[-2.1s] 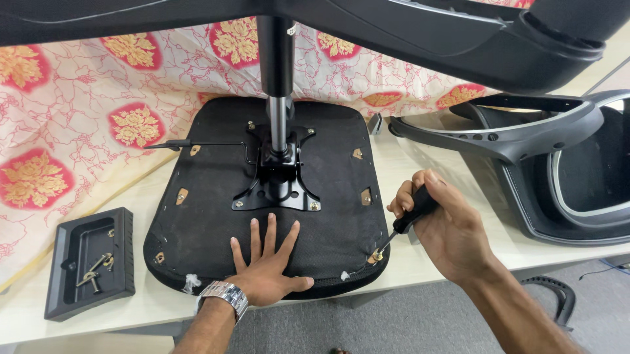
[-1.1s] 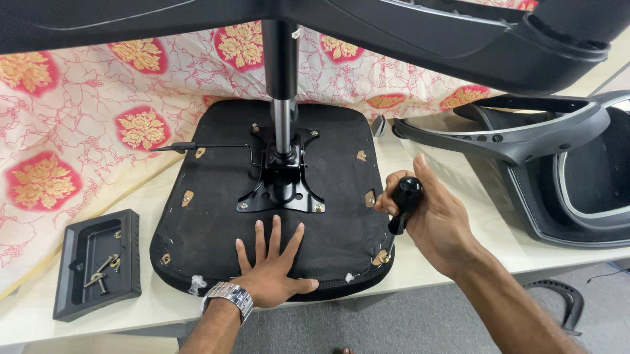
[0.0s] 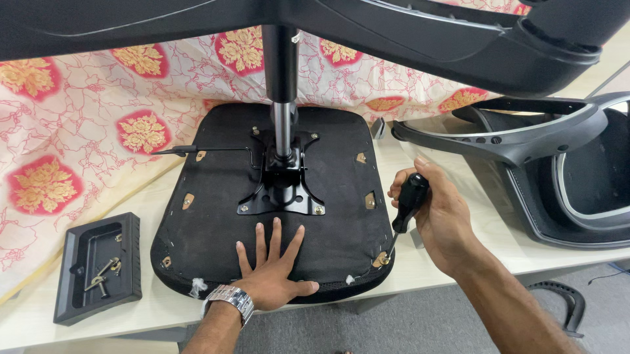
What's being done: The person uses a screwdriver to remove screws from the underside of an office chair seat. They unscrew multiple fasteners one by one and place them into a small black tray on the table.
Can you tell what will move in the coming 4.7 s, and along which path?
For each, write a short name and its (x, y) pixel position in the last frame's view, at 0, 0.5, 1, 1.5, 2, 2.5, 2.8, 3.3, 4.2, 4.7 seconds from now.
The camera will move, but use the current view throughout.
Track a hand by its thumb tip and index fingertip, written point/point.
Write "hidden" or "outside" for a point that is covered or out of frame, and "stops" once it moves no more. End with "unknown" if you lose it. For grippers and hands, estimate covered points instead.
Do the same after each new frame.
black-handled screwdriver: (408, 208) (418, 212) (420, 212) (426, 217) (412, 212) (412, 204) (430, 211) (425, 211) (466, 208) (483, 206)
brass screw: (384, 260) (384, 260) (384, 260) (384, 260) (384, 260) (384, 260) (384, 260) (384, 260) (398, 257) (402, 255)
left hand: (320, 289)/(299, 232) (319, 290)/(300, 231) (319, 287)/(299, 230) (319, 285)/(300, 229) (319, 283)/(301, 230) (321, 284)/(302, 229) (321, 284)/(301, 229) (322, 285)/(302, 228) (389, 271)/(383, 248) (397, 261)/(384, 255)
right hand: (425, 161)/(402, 187) (462, 170)/(413, 197) (396, 204)/(416, 203) (405, 229)/(431, 192) (394, 234)/(394, 217) (401, 226)/(396, 215) (401, 229)/(406, 227) (411, 233)/(406, 206) (442, 218)/(439, 219) (462, 216)/(457, 222)

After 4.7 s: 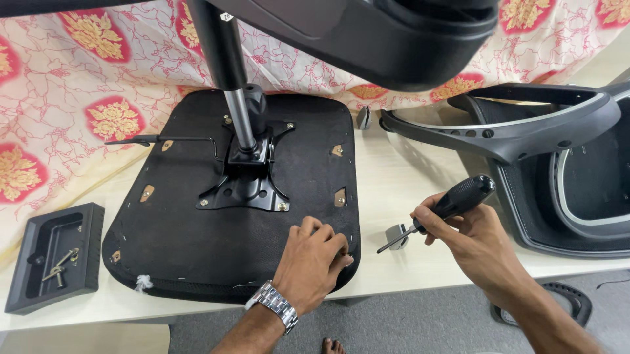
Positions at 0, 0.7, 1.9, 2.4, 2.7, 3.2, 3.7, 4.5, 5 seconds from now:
black-handled screwdriver: (445, 207) (450, 214) (449, 213) (417, 228) (382, 242) (341, 243) (312, 238) (202, 243) (260, 255)
brass screw: (342, 257) (345, 255) hidden (322, 243) (271, 248) (106, 245) (83, 252) hidden hidden
brass washer: (348, 257) (348, 257) (348, 257) (348, 257) (352, 258) hidden hidden (158, 257) (99, 251)
left hand: (354, 261)/(344, 253) (360, 255)/(329, 267) (345, 241)/(330, 270) (318, 228)/(308, 264) (270, 237)/(268, 265) (123, 254)/(120, 254) (91, 262)/(82, 262) (159, 255)/(175, 265) (94, 252)/(99, 256)
right hand: (420, 217)/(419, 223) (428, 223)/(427, 227) (426, 221)/(426, 227) (395, 238)/(405, 250) (351, 258)/(365, 253) (320, 260)/(329, 266) (285, 251)/(296, 264) (162, 258)/(173, 261) (231, 251)/(241, 269)

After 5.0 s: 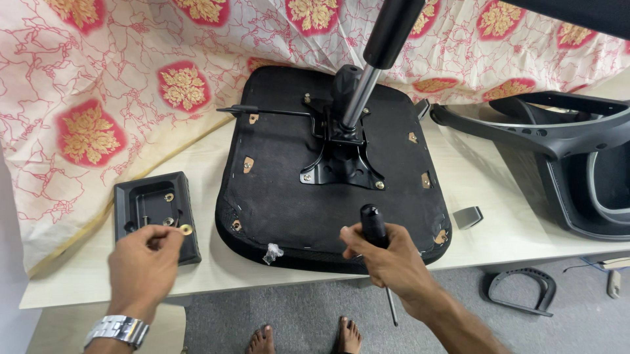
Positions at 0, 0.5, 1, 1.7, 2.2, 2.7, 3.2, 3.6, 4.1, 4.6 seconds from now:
black-handled screwdriver: (376, 236) (440, 219) (457, 200) (473, 184) (480, 172) (444, 205) (444, 218) (466, 186) (469, 157) (471, 163)
brass washer: (185, 229) (146, 241) stops
black office chair seat with base: (335, 171) (335, 171) (339, 176) (351, 177) (347, 166) (312, 172) (313, 177) stops
left hand: (177, 230)/(176, 234) (246, 237)/(206, 245) (258, 227)/(201, 213) (366, 73)/(343, 54) (378, 52)/(354, 32) (341, 213)/(289, 173) (338, 217)/(293, 176) (338, 205)/(293, 176) (334, 201)/(290, 177) (333, 198)/(291, 176)
right hand: (348, 232)/(349, 249) (414, 209)/(425, 232) (427, 200)/(452, 227) (453, 172)/(446, 202) (464, 158)/(458, 188) (416, 200)/(428, 215) (418, 215)/(430, 228) (452, 171)/(451, 187) (459, 155)/(456, 158) (466, 166)/(474, 161)

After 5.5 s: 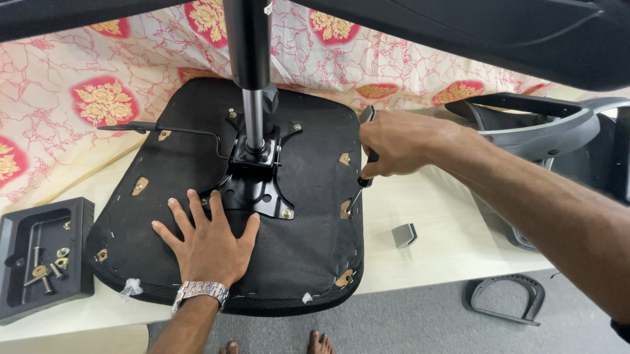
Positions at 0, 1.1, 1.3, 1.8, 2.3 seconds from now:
right hand: (365, 177)/(387, 170) (373, 188)/(366, 177) (356, 182)/(388, 181) (383, 183)/(385, 177) (366, 184)/(361, 172)

